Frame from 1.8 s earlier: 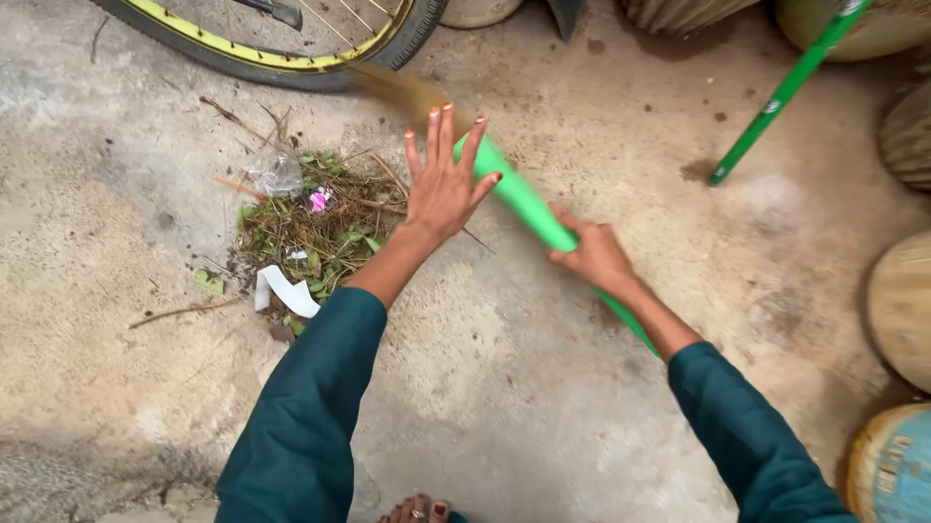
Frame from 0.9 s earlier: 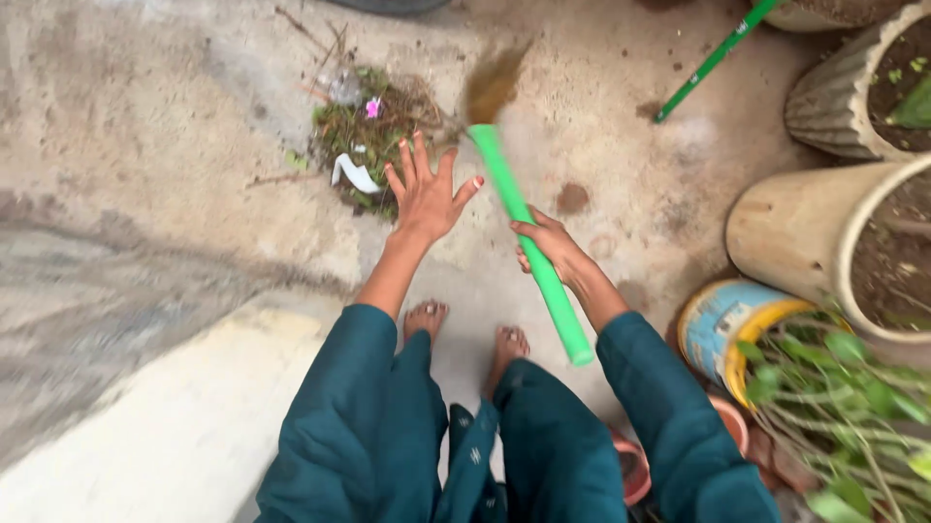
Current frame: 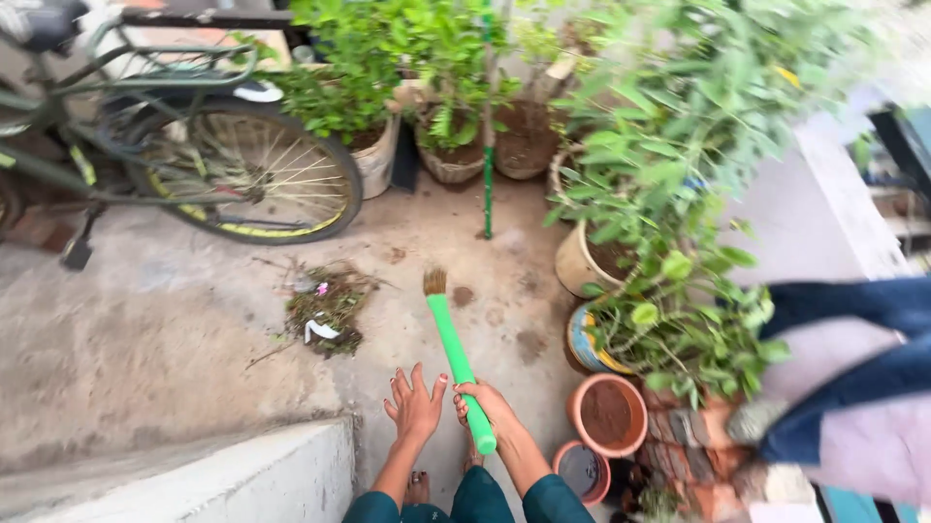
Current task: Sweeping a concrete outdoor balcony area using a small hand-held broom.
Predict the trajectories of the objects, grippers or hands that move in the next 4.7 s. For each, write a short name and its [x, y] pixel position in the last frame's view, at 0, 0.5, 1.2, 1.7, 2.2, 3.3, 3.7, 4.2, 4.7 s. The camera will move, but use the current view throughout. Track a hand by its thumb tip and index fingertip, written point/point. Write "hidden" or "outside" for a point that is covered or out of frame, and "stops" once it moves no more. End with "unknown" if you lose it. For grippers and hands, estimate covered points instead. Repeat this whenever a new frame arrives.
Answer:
green-handled grass broom: [452, 346] [531, 430] outside outside outside outside outside outside outside
left hand: [444, 379]/[416, 364] [518, 446]/[501, 404] outside outside outside outside outside outside outside
right hand: [457, 385]/[458, 382] [512, 452]/[511, 447] outside outside outside outside outside outside outside

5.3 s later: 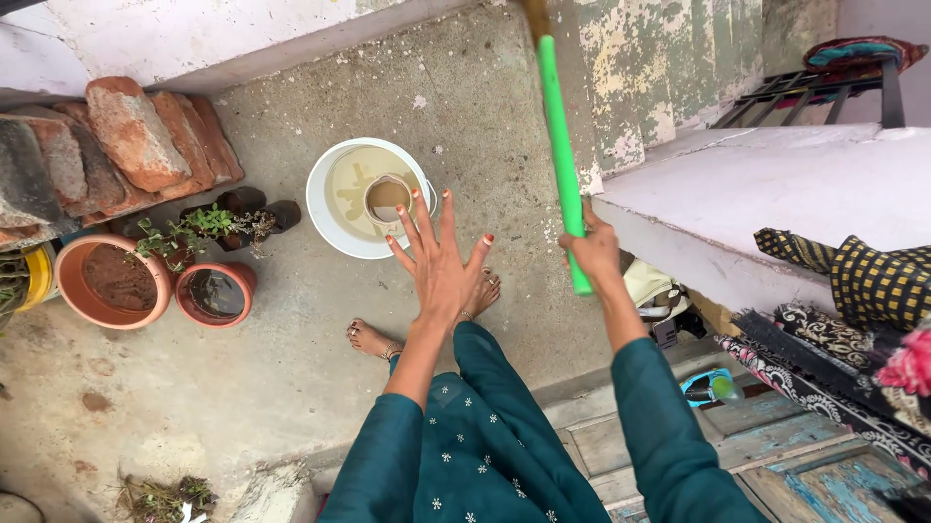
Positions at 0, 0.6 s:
green-handled grass broom: [557, 128] [479, 146]
left hand: [490, 240]/[446, 194] [444, 173]/[390, 118]
right hand: [561, 242]/[579, 198] [525, 273]/[530, 223]

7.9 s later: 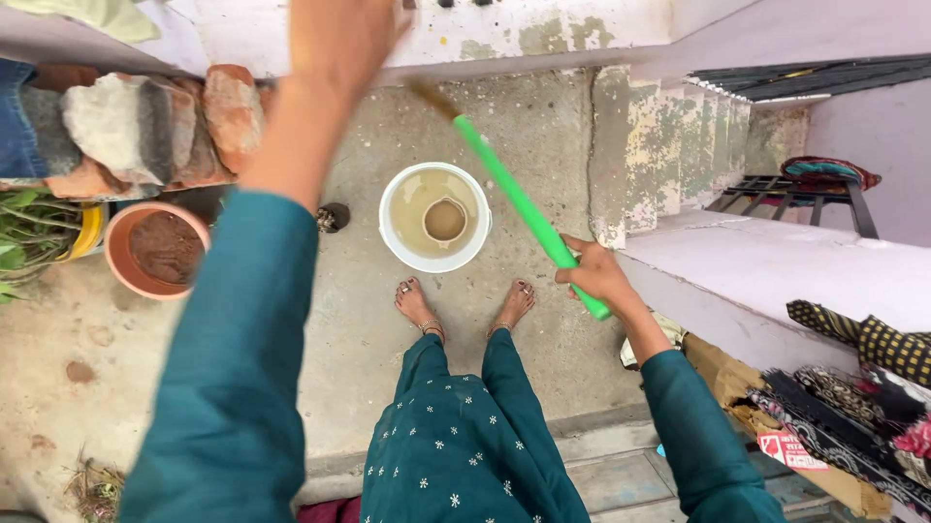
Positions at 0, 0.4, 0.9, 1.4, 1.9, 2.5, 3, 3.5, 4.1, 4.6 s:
green-handled grass broom: [500, 174] [626, 154] [519, 172] [514, 180] [547, 191] [577, 187] [462, 149] [508, 121] [346, 172] [360, 181]
left hand: [422, 67]/outside [484, 240]/[479, 192] [487, 264]/[468, 224] [486, 264]/[454, 225] [473, 273]/[441, 240] [451, 292]/[419, 257] [451, 291]/[430, 250] [373, 273]/[339, 236] [347, 303]/[310, 270] [360, 299]/[313, 263]
right hand: [562, 277]/[560, 235] [605, 205]/[607, 195] [583, 265]/[583, 223] [548, 232]/[543, 215] [562, 238]/[561, 228] [669, 212]/[635, 176] [560, 176]/[530, 150] [527, 120]/[531, 126] [427, 203]/[417, 164] [437, 194]/[416, 160]

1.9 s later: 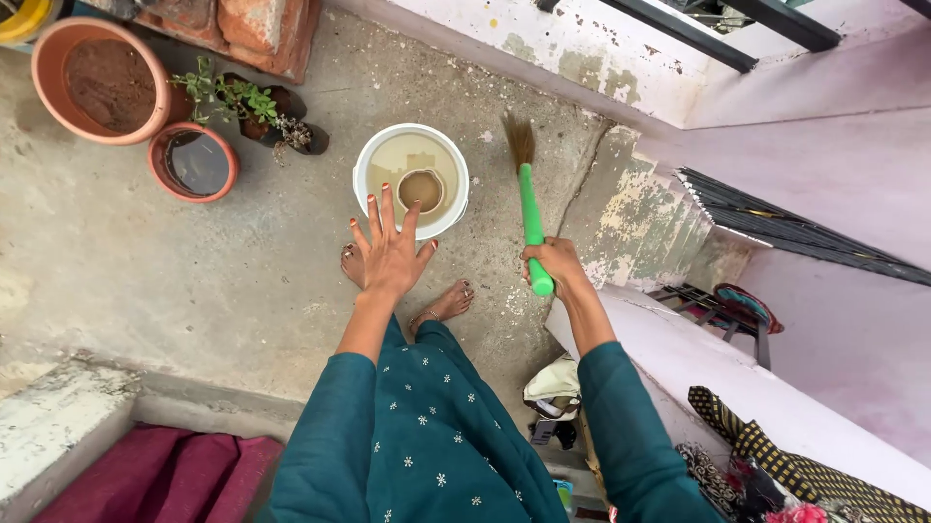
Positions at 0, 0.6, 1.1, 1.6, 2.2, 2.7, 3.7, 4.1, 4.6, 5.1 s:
green-handled grass broom: [531, 206] [561, 213] [473, 129] [527, 123] [355, 91] [362, 111] [367, 116] [352, 78] [281, 280] [186, 293]
left hand: [433, 249]/[416, 204] [403, 258]/[388, 211] [404, 257]/[401, 208] [335, 205]/[318, 152] [294, 223]/[271, 174] [310, 225]/[278, 168] [344, 239]/[297, 192] [341, 248]/[296, 203] [271, 278]/[225, 242] [229, 297]/[186, 277]
right hand: [526, 255]/[528, 247] [630, 268]/[614, 225] [551, 194]/[535, 159] [544, 129]/[544, 138] [423, 155]/[428, 117] [434, 156]/[427, 117] [460, 136]/[432, 112] [405, 137]/[413, 116] [327, 299]/[326, 280] [252, 327]/[254, 303]

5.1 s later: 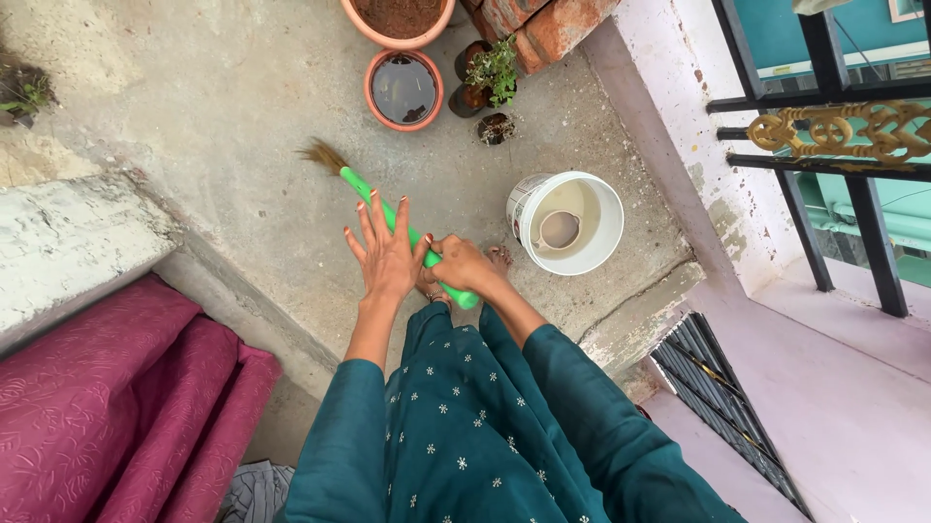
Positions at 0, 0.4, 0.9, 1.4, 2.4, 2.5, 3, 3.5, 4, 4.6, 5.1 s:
green-handled grass broom: [383, 211] [399, 200] [451, 184] [469, 181] [491, 212] [509, 206] [535, 208] [534, 215] [565, 252] [513, 234] [523, 289]
white plastic bucket with mug: [567, 221] [567, 221] [567, 221] [574, 223] [561, 218] [572, 203] [600, 134] [587, 145] stops
left hand: [428, 240]/[401, 201] [432, 225]/[409, 212] [502, 207]/[493, 195] [511, 204]/[503, 189] [505, 234]/[492, 224] [520, 236]/[508, 228] [553, 241]/[541, 233] [575, 254]/[549, 244] [505, 261]/[484, 236] [433, 322]/[410, 283] [445, 347]/[427, 309]
right hand: [427, 275]/[428, 253] [440, 244]/[434, 247] [497, 224]/[501, 202] [501, 230]/[509, 218] [561, 229]/[564, 231] [571, 220]/[571, 215] [599, 165]/[603, 164] [544, 231]/[530, 240] [593, 279]/[593, 289] [511, 293]/[520, 273] [506, 383]/[528, 353]

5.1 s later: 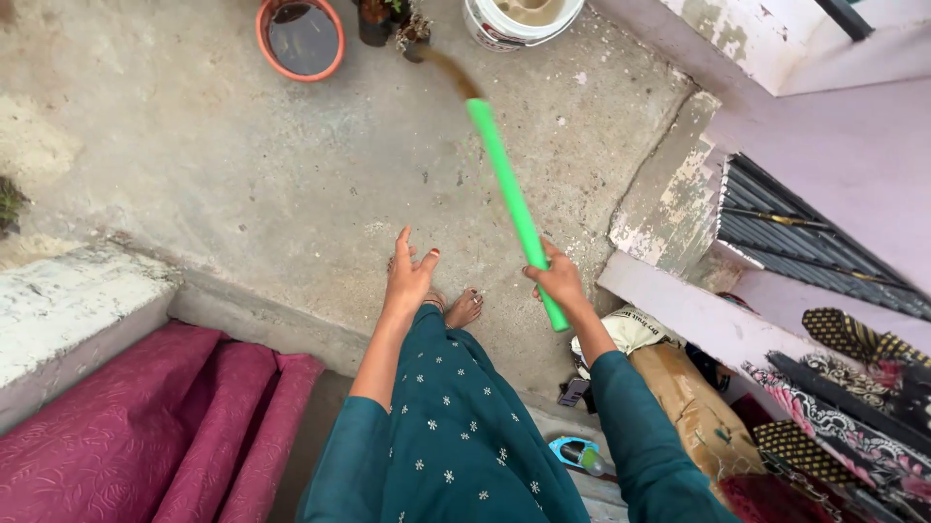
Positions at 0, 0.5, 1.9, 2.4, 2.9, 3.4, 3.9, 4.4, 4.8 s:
green-handled grass broom: [502, 171] [517, 197] [287, 213] [556, 301] [311, 233] [552, 209] [428, 213] [481, 209] [345, 180]
left hand: [437, 254]/[408, 227] [463, 271]/[437, 237] [348, 266]/[327, 233] [367, 271]/[361, 245] [360, 268]/[351, 246] [356, 274]/[352, 261] [311, 245]/[307, 228] [310, 229]/[274, 190] [288, 238]/[248, 202]
right hand: [525, 273]/[538, 237] [499, 250]/[505, 242] [333, 306]/[336, 283] [517, 336]/[523, 335] [333, 324]/[350, 286] [522, 286]/[532, 278] [434, 295]/[451, 266] [448, 282]/[467, 262] [372, 267]/[385, 232]

